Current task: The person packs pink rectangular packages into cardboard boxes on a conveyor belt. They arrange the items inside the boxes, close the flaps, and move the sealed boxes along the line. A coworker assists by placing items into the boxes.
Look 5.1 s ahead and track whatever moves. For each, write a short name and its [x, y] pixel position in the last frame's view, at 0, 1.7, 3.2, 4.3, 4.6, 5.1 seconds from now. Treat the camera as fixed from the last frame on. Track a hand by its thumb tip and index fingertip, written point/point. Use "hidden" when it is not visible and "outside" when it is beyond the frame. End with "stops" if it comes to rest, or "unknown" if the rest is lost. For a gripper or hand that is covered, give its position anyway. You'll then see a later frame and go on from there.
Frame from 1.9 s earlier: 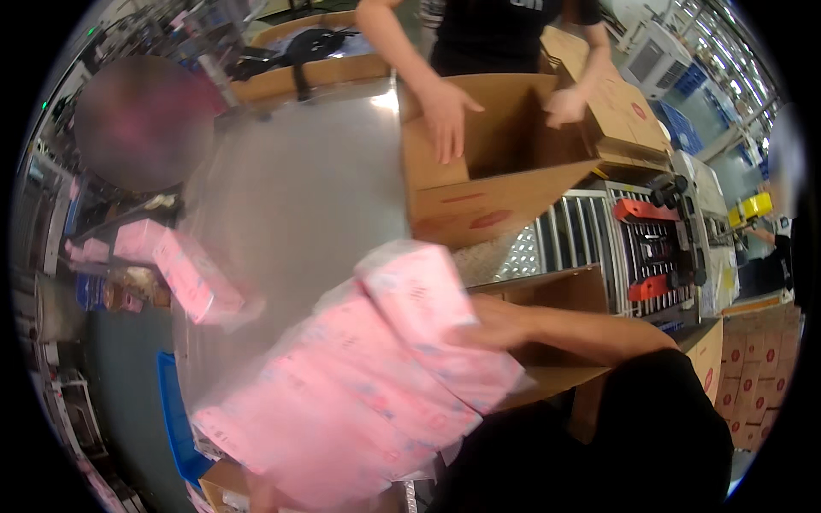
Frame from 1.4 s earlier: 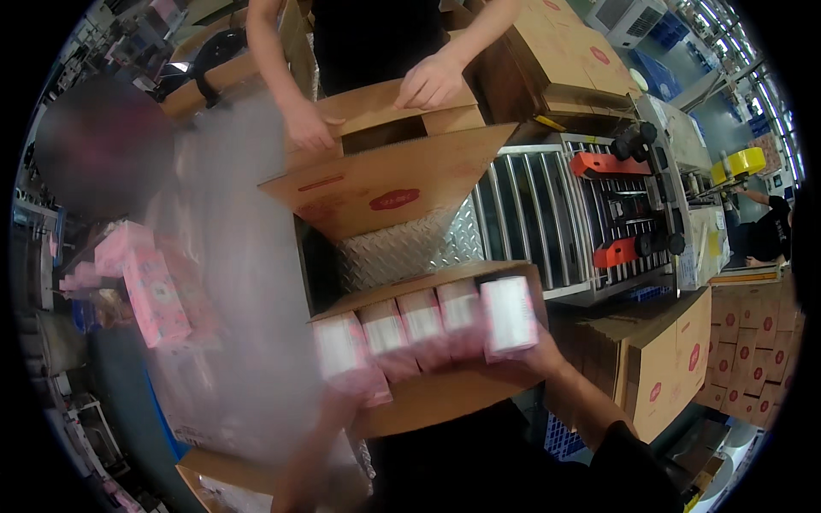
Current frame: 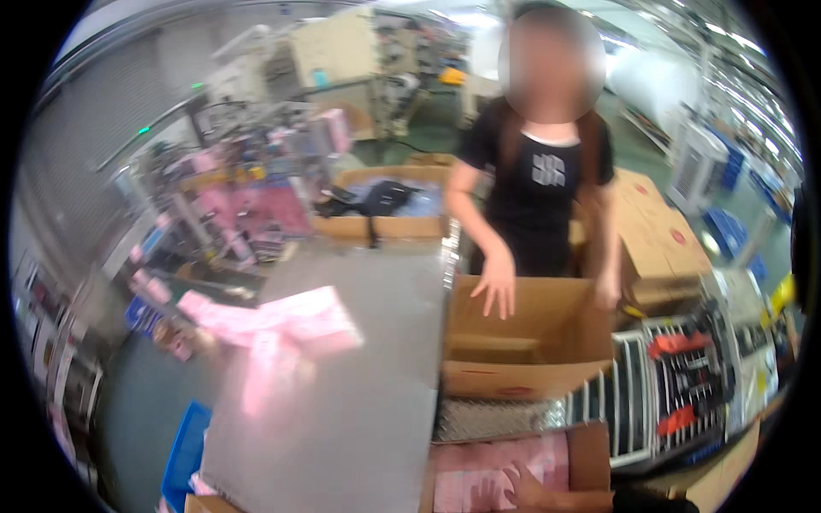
row of pink tissue packs: hidden [273, 384] [279, 383] [254, 480] [245, 484] [245, 483]
left hand: outside outside [246, 406]/[234, 395] [263, 472]/[243, 455] [265, 484]/[242, 473] [275, 481]/[248, 466]
right hand: [503, 492]/[504, 469] [483, 448]/[480, 451] [480, 494]/[474, 480] [284, 473]/[288, 452] [261, 425]/[266, 414] [276, 336]/[257, 309]

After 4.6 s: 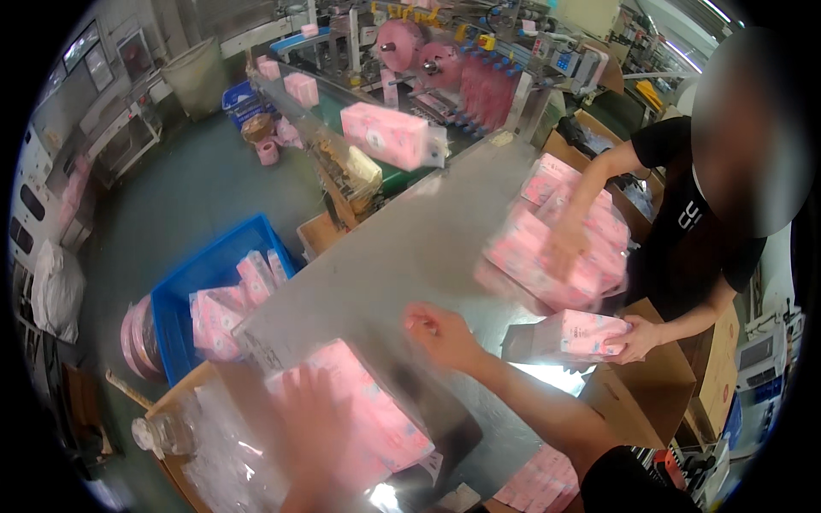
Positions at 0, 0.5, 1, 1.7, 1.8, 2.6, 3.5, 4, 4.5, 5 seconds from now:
row of pink tissue packs: [349, 417] [351, 416] [356, 398] [370, 393] [369, 394] [378, 396] [439, 418] [592, 496] [584, 488] [556, 488]
left hand: [347, 402]/[319, 375] [367, 405]/[338, 371] [362, 408]/[334, 373] [398, 400]/[374, 366] [397, 401]/[374, 367] [331, 445]/[309, 424] [295, 436]/[288, 418] [477, 499]/[488, 475] [525, 478]/[548, 455] [527, 467]/[540, 446]
right hand: [404, 332]/[406, 314] [465, 225]/[466, 183] [401, 396]/[400, 350] [459, 410]/[456, 372] [461, 409]/[456, 372] [462, 239]/[466, 201] [504, 397]/[507, 357] outside [571, 501]/[602, 483] [592, 504]/[613, 490]

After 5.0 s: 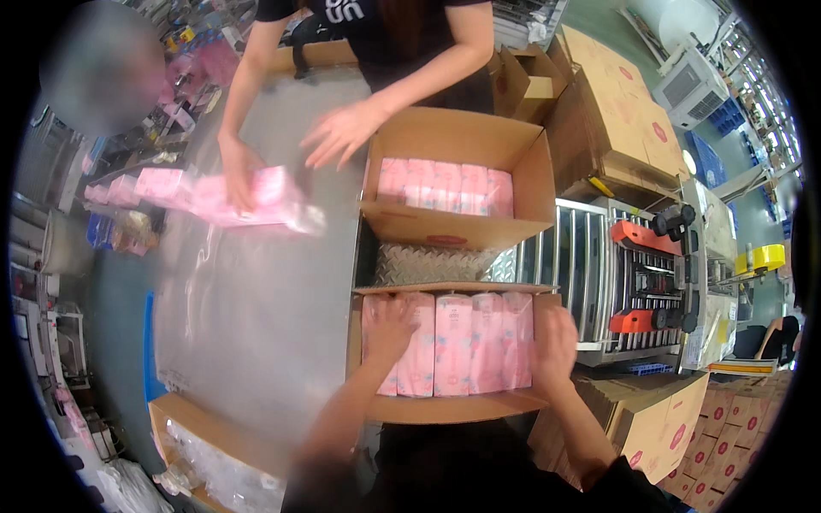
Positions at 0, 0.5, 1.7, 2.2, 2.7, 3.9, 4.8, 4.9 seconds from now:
row of pink tissue packs: [449, 344] [498, 341] [521, 323] hidden hidden hidden hidden hidden
brown cardboard box: [455, 353] [490, 347] [511, 343] [523, 347] [567, 296] [698, 308] stops
brown cardboard box: [665, 430] [665, 430] [665, 430] [665, 430] [665, 430] [673, 471] [593, 371] [541, 364]
left hand: [418, 332]/[413, 304] [470, 349]/[474, 322] [457, 368]/[434, 354] [427, 338]/[411, 321] [463, 286]/[448, 272] [606, 291]/[604, 274] [465, 322]/[475, 317] [453, 326]/[462, 321]
right hand: [529, 340]/[541, 313] [585, 347]/[590, 345] [556, 332]/[560, 328] [533, 352]/[536, 333] [603, 281]/[607, 294] [627, 496]/[638, 491] [650, 362]/[660, 333] [594, 372]/[587, 349]

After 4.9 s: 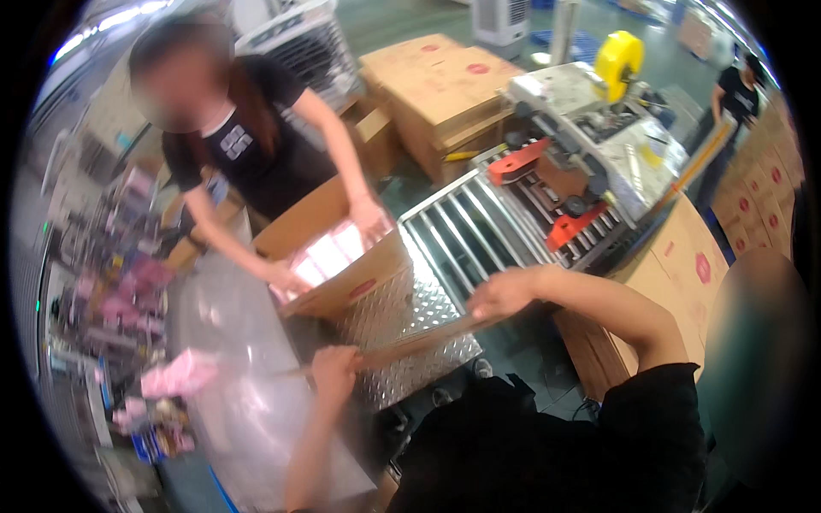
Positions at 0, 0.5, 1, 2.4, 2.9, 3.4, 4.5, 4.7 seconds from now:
brown cardboard box: [404, 346] [408, 341] [394, 362] [425, 372] [434, 385] [441, 378] [417, 343] [419, 343]
left hand: [353, 360]/[353, 353] [334, 382]/[321, 391] [329, 349]/[308, 346] [369, 413]/[343, 412] [381, 406]/[361, 405] [370, 418]/[362, 410] [331, 371]/[318, 365] [345, 374]/[341, 364]
right hand: [478, 317]/[470, 304] [475, 327]/[474, 326] [481, 348]/[473, 351] [493, 340]/[482, 336] [468, 390]/[451, 359] [529, 321]/[526, 326] [514, 301]/[504, 298] [524, 297]/[511, 292]

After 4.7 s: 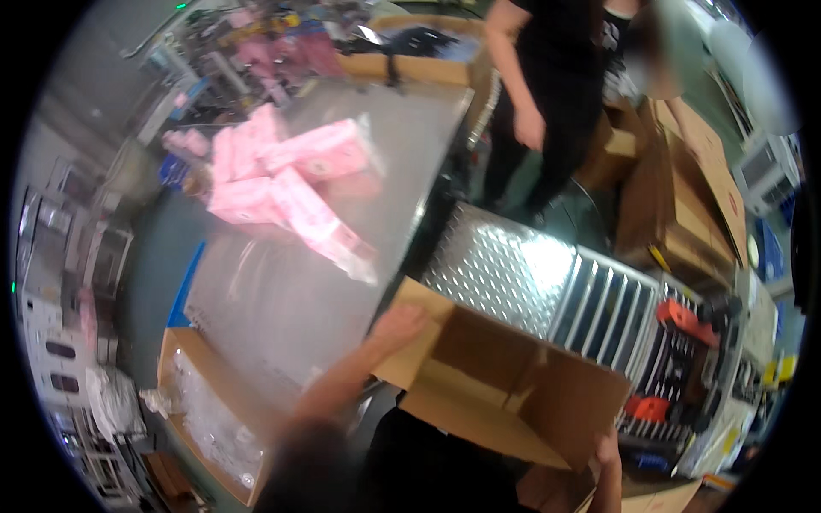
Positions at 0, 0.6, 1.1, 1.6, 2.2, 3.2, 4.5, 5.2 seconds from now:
row of pink tissue packs: hidden [259, 215] [278, 315] [291, 330] [274, 357] [295, 337] [427, 335] [450, 330]
pink tissue pack with dark mark: hidden hidden hidden hidden [230, 170] [292, 247] [488, 387] [518, 388]
brown cardboard box: [503, 378] [468, 361] stops
left hand: [416, 323]/[422, 312] [267, 228]/[257, 190] [257, 338]/[266, 310] [266, 324]/[252, 301] [268, 348]/[251, 325] [235, 366]/[238, 354] [368, 374]/[363, 334] [481, 406]/[488, 383]
right hand: [591, 434]/[590, 418] [511, 330]/[540, 293] [292, 294]/[280, 256] [301, 299]/[303, 256] [301, 294]/[271, 290] [304, 228]/[324, 209] [489, 426]/[521, 400] [529, 401]/[550, 385]

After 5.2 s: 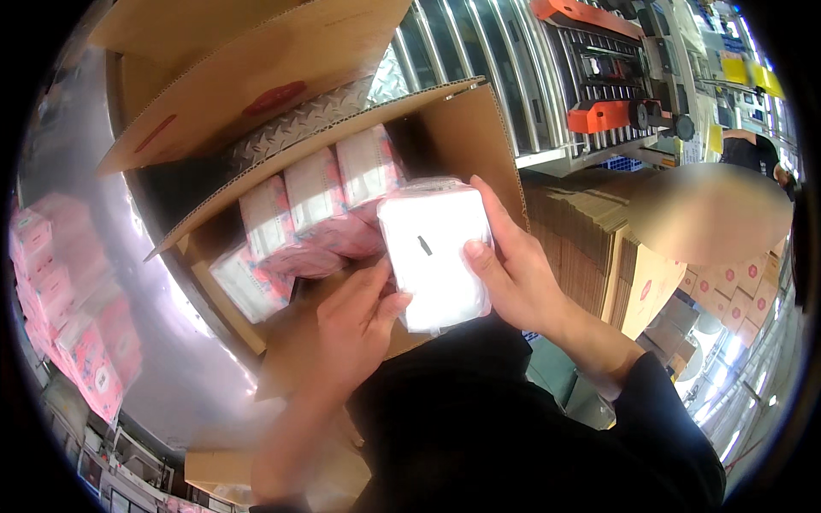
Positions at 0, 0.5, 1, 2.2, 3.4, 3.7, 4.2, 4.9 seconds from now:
row of pink tissue packs: [308, 218] [308, 218] [312, 244] [273, 266] [287, 223] [309, 229] [316, 239] [310, 266]
pink tissue pack with dark mark: [436, 254] outside [179, 489] hidden hidden hidden hidden hidden
pink tissue pack: hidden [98, 400] [98, 400] [458, 353] [431, 140] [432, 179] [420, 180] hidden
left hand: [409, 297]/[387, 256] outside/[236, 495] [181, 501]/[188, 503] [401, 440]/[401, 442] [284, 247]/[272, 202] [279, 217]/[265, 185] [301, 249]/[286, 239] [304, 443]/[297, 452]
right hand: [469, 244]/[478, 186] outside/[178, 384] [318, 220]/[287, 187] [562, 447]/[547, 329] [380, 224]/[361, 165] [348, 181]/[341, 144] [405, 195]/[403, 163] [289, 275]/[264, 267]

